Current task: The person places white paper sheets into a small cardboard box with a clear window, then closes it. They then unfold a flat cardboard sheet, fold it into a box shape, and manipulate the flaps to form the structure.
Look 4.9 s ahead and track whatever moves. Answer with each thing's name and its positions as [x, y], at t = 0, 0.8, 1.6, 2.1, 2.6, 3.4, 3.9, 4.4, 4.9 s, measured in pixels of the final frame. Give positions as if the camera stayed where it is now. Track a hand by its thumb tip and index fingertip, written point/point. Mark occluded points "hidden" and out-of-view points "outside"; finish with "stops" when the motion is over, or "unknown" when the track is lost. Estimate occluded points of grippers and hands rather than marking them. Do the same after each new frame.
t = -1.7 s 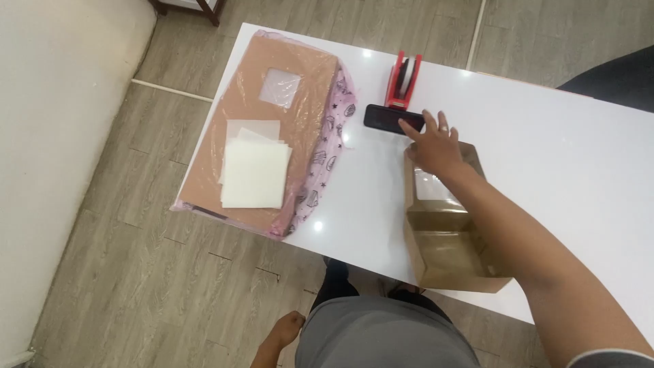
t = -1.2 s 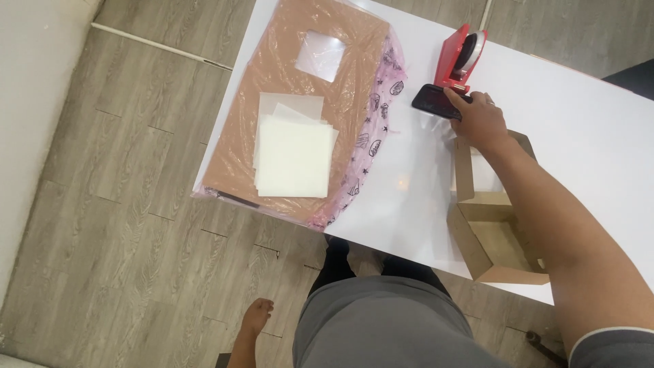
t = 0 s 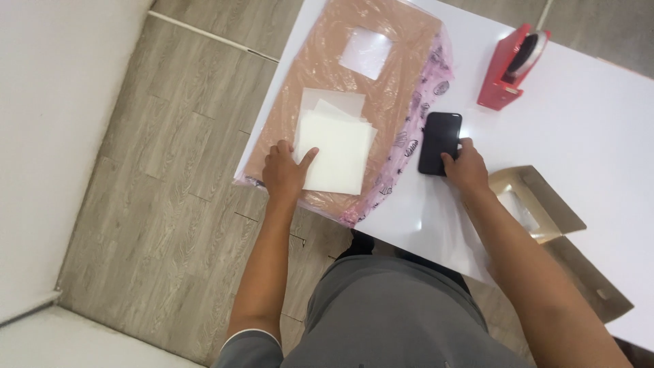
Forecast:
stack of white paper sheets: [333, 148] [332, 150] [327, 155] [313, 140] [351, 132] [578, 292] [501, 255] [539, 245] [617, 282]
small cardboard box with clear window: [552, 240] [552, 240] [552, 240] [552, 240] [565, 265] [583, 260] stops
left hand: [315, 149]/[292, 152] [316, 138]/[292, 135] [313, 148]/[286, 130] [299, 140]/[284, 134] [335, 123]/[318, 106] [579, 283]/[538, 263] [512, 250]/[479, 241] [555, 243]/[518, 223] [612, 273]/[573, 246]
right hand: [445, 155]/[459, 143] [363, 185]/[366, 161] [365, 204]/[360, 168] [430, 212]/[423, 187] [528, 262]/[524, 242] [607, 287]/[589, 267] [526, 248]/[526, 237] [578, 251]/[558, 244] [650, 308]/[648, 271]

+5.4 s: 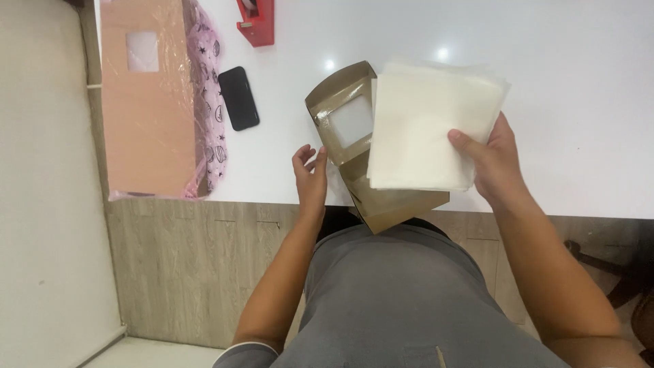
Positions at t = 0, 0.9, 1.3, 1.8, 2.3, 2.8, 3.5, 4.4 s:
stack of white paper sheets: [431, 128] [360, 167] [350, 159] [366, 166] [363, 170] [363, 170] [370, 171] [205, 206]
small cardboard box with clear window: [363, 153] [349, 123] [339, 121] [340, 127] [343, 127] [374, 137] [376, 133] [305, 141]
left hand: [327, 147]/[316, 150] [335, 133]/[332, 132] [325, 135]/[329, 135] [324, 141]/[326, 137] [318, 166]/[305, 151] [332, 165]/[321, 150] [370, 194]/[373, 181] [235, 154]/[234, 133]
right hand: [439, 130]/[457, 108] [376, 158]/[386, 142] [362, 164]/[375, 142] [346, 182]/[351, 151] [415, 166]/[431, 154] [401, 167]/[422, 156] [401, 165]/[412, 140] [334, 149]/[333, 126]

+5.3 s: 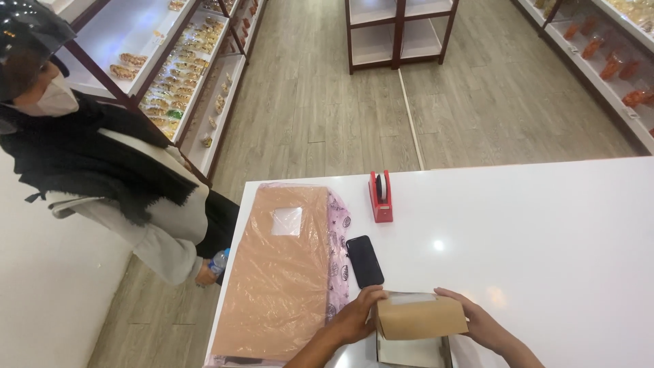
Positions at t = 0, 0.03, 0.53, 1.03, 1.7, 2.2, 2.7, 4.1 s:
small cardboard box with clear window: [417, 325] [417, 327] [417, 304] [439, 294] [426, 301] [412, 295] [416, 290] [434, 300]
left hand: [375, 324]/[386, 298] [375, 323]/[386, 299] [377, 290]/[372, 286] [425, 293]/[418, 259] [385, 289]/[382, 276] [385, 299]/[375, 287] [389, 282]/[385, 285] [375, 271]/[356, 258]
right hand: [446, 324]/[436, 293] [447, 324]/[435, 293] [441, 307]/[433, 300] [485, 252]/[484, 238] [452, 287]/[451, 282] unknown

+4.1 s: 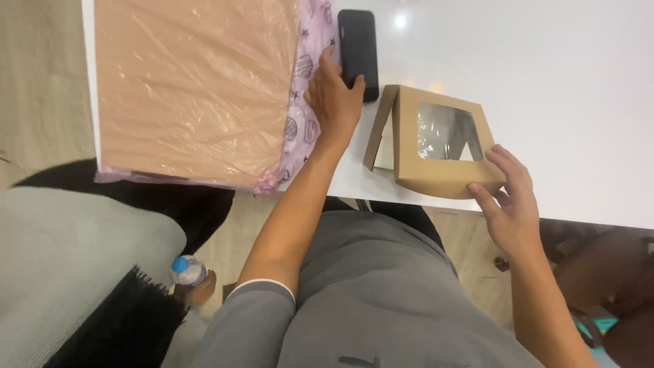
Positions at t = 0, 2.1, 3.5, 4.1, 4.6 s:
black smartphone: [359, 55] [358, 92] [369, 107] [348, 121] [333, 61]
small cardboard box with clear window: [434, 141] [436, 138] [505, 149] [486, 144] [450, 133]
left hand: [361, 78]/[336, 50] [350, 79]/[347, 61] [343, 94]/[350, 79] [311, 100]/[340, 85] [303, 11]/[351, 27]
right hand: [474, 185]/[487, 153] [473, 188]/[483, 161] [533, 189]/[519, 176] [518, 182]/[507, 166] [460, 168]/[461, 148]

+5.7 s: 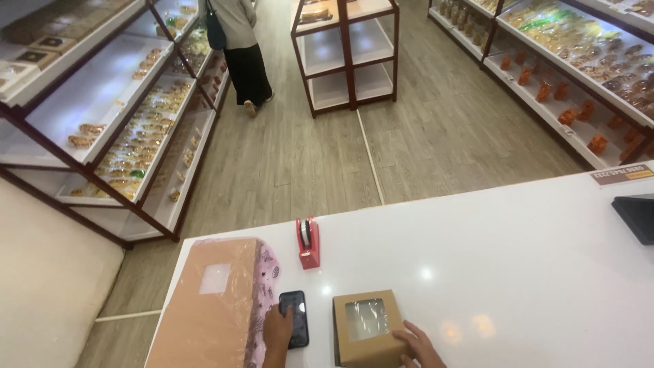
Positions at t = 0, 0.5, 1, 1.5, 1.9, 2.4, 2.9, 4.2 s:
small cardboard box with clear window: [369, 327] [363, 324] [361, 331] [351, 309] [363, 301] [339, 280] stops
flat cardboard box sheet with window: hidden hidden hidden hidden hidden hidden outside [242, 345]
pink plastic bag of flat cardboard sheets: [213, 305] [213, 305] [213, 305] [213, 305] [213, 305] [220, 316] [205, 320] [189, 309]
left hand: [289, 305]/[282, 310] [319, 316]/[325, 321] [324, 310]/[330, 315] [283, 309]/[288, 300] [179, 339]/[164, 333] outside/[167, 352] [219, 353]/[223, 339] outside/[209, 342]
right hand: [405, 357]/[394, 333] [400, 310]/[394, 312] [392, 308]/[390, 318] [376, 320]/[395, 306] [392, 325]/[395, 312] [302, 361]/[310, 355] [249, 365]/outside [283, 328]/[279, 312]

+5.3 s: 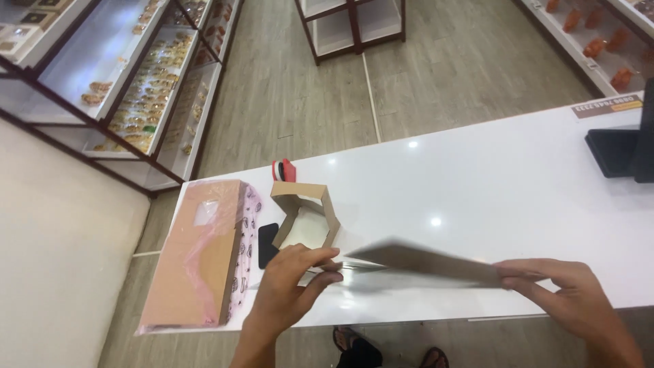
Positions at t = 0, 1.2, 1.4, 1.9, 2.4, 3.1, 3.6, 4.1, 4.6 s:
stack of white paper sheets: [306, 231] [306, 231] [306, 233] [190, 230] [196, 252] stops
small cardboard box with clear window: [305, 217] [314, 216] [313, 212] [176, 219] [178, 241] stops
flat cardboard box sheet with window: [419, 266] [420, 217] [405, 214] [382, 216] [380, 210] [384, 211] [383, 224] [368, 227] [375, 233]
left hand: [339, 275]/[336, 252] [303, 275]/[313, 263] [308, 265]/[313, 263] [214, 260]/[213, 259] [235, 254]/[235, 244] [366, 286]/[341, 267] [351, 288]/[351, 282] [377, 307]/[377, 284] [366, 307]/[366, 292]
right hand: [508, 285]/[499, 270] [414, 299]/[420, 309] [409, 296]/[415, 306] [384, 291]/[378, 312] [428, 267]/[422, 275] [450, 266]/[465, 252] [436, 283]/[435, 270] [390, 317]/[386, 289] [394, 321]/[386, 300]

